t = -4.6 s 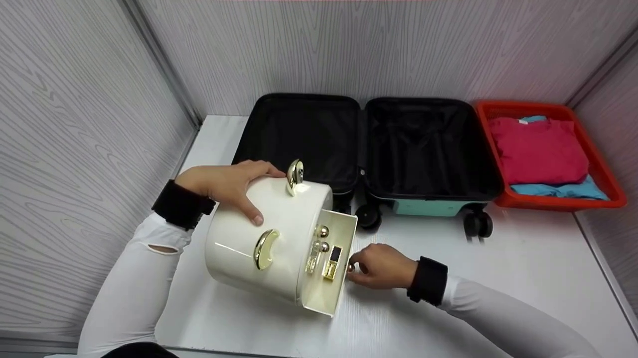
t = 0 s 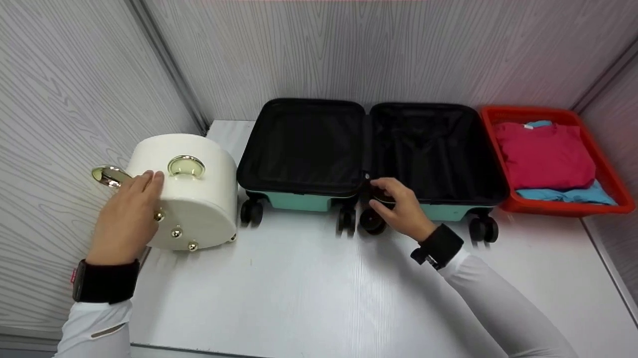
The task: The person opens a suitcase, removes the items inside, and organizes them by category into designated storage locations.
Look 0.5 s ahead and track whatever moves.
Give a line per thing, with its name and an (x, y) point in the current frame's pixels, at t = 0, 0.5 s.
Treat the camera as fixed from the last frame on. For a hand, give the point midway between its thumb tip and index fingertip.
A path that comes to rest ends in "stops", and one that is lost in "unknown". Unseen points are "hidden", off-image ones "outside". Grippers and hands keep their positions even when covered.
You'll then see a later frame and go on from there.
white cosmetic case with gold handles: (182, 192) (184, 175)
left hand: (151, 188) (158, 168)
right hand: (368, 188) (387, 189)

